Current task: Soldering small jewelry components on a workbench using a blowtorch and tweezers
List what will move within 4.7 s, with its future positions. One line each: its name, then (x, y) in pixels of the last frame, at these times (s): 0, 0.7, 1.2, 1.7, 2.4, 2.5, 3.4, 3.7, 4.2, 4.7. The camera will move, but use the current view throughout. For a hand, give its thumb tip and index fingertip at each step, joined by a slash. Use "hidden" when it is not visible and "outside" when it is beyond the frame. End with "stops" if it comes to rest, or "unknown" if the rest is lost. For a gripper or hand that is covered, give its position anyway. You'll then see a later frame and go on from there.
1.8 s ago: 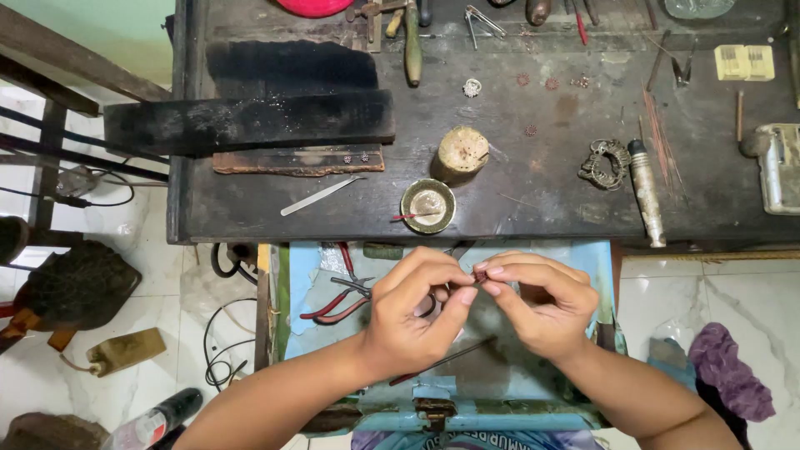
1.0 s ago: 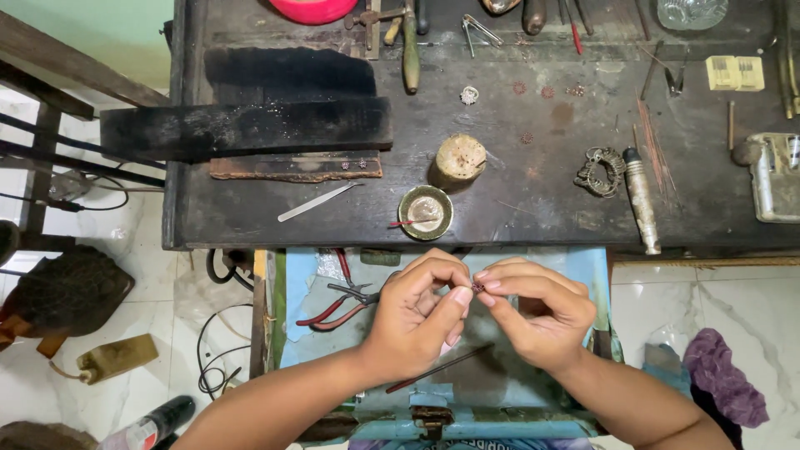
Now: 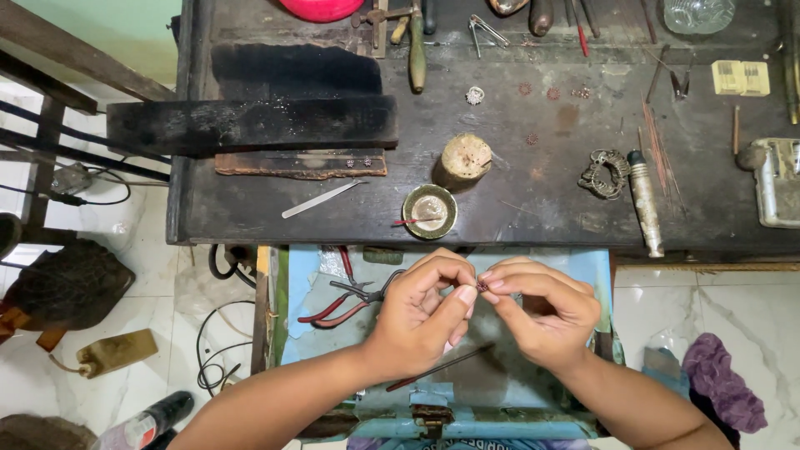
left hand: (472, 288)/(473, 295) (473, 288)/(472, 295) (465, 290)/(468, 290) (476, 300)/(469, 291) (477, 303)/(475, 287) (474, 302)/(474, 287) (471, 292)/(479, 290) (470, 291)/(475, 279) (475, 286)/(483, 285) (473, 297)/(479, 291)

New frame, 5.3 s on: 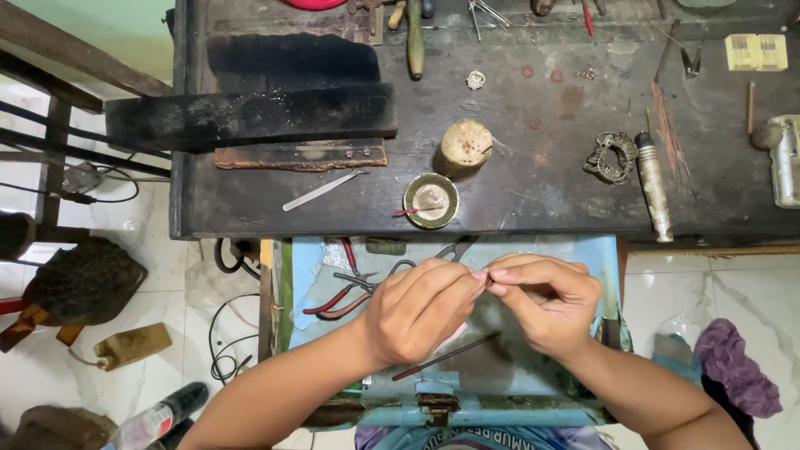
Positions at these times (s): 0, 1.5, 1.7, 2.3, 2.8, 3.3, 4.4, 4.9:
left hand: (472, 288)/(477, 281) (470, 286)/(474, 277) (472, 287)/(474, 280) (469, 285)/(471, 278) (466, 284)/(470, 272) (469, 288)/(468, 272) (465, 283)/(465, 268) (399, 218)/(387, 191)
right hand: (491, 285)/(497, 282) (489, 280)/(488, 280) (487, 283)/(488, 283) (485, 280)/(486, 282) (484, 281)/(489, 274) (493, 284)/(494, 270) (493, 278)/(496, 261) (501, 277)/(509, 257)

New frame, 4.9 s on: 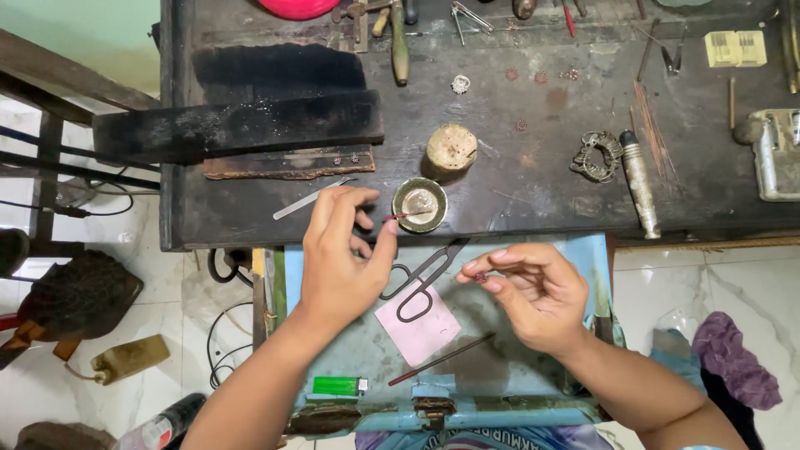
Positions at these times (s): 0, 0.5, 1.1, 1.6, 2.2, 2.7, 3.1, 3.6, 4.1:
small copper wire jewelry piece: (480, 276) (474, 281) (468, 287) (466, 287) (462, 276) stops
left hand: (387, 223)/(374, 197) (453, 284)/(455, 277) (454, 283)/(460, 282) (454, 286)/(460, 279) (450, 281)/(453, 277) (451, 284)/(453, 282) (454, 287)/(456, 287) (455, 286)/(456, 291) (451, 284)/(454, 283)
right hand: (490, 279)/(497, 259) (477, 288)/(483, 278) (470, 294)/(478, 279) (469, 291)/(480, 275) (467, 281)/(471, 277) (463, 282)/(468, 281) (466, 285)/(473, 284) (465, 285)/(470, 286) (470, 284)/(475, 274)

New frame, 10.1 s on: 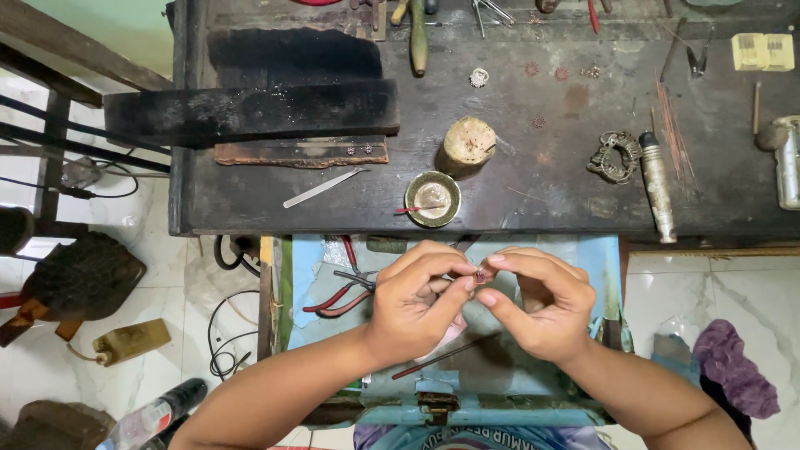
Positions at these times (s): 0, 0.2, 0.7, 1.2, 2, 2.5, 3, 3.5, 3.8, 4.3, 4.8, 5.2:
small copper wire jewelry piece: (481, 276) (478, 278) (479, 268) (478, 267) (499, 239) (511, 223) (507, 244) (504, 280) (519, 271) (505, 289) (499, 299) (497, 322)
red-handled long-nose pliers: (368, 286) (368, 286) (368, 286) (368, 286) (368, 286) (379, 287) (388, 288) (466, 285) (490, 300) (479, 301) (473, 308) (473, 323)
left hand: (469, 275)/(472, 268) (470, 274)/(470, 269) (469, 277)/(471, 273) (469, 277)/(470, 282) (455, 263)/(461, 257) (385, 259)/(385, 256) (363, 279)/(371, 273) (436, 296)/(441, 305) (496, 313)/(504, 283) (477, 310)/(489, 289) (484, 316)/(488, 300) (481, 334)/(489, 316)
right hand: (479, 290)/(491, 265) (486, 282)/(487, 273) (479, 274)/(487, 269) (481, 273)/(487, 267) (470, 259)/(470, 243) (523, 226)/(521, 223) (509, 243)/(506, 232) (513, 284)/(536, 249) (525, 280)/(535, 267) (512, 295)/(516, 283) (504, 308)/(507, 294) (501, 333)/(501, 305)

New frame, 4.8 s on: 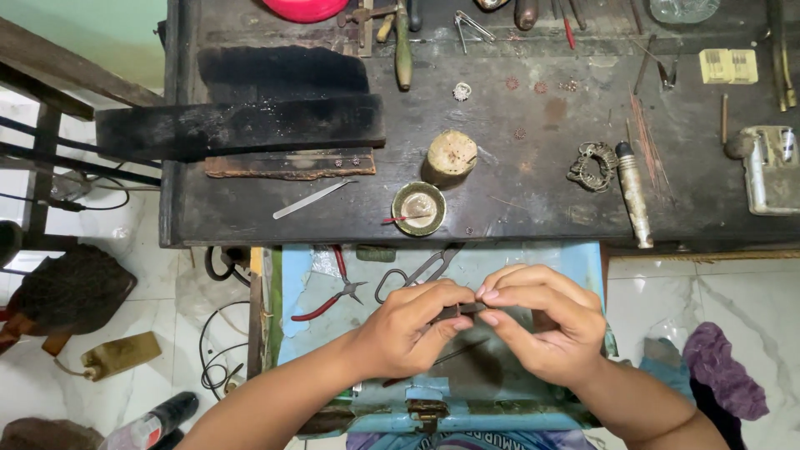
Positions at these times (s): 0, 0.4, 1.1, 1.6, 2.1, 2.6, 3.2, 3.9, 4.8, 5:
small copper wire jewelry piece: (480, 304) (478, 326) (477, 331) (477, 331) (477, 336) (482, 346) (479, 351) (476, 345) stops
red-handled long-nose pliers: (450, 312) (450, 326) (449, 330) (450, 331) (450, 335) (452, 345) stops
left hand: (467, 321)/(471, 305) (464, 338)/(472, 320) (464, 340)/(479, 319) (468, 341)/(476, 324) (470, 346)/(475, 330) (465, 351)/(475, 337) (466, 355)/(476, 343) (462, 354)/(470, 340) stops
right hand: (485, 313)/(487, 299) (481, 336)/(482, 310) (482, 336)/(484, 318) (483, 336)/(484, 318) (480, 343)/(488, 329) (476, 360)/(486, 332) (482, 355)/(488, 340) (478, 354)/(482, 338) (478, 359)/(486, 327) (478, 356)/(485, 332)

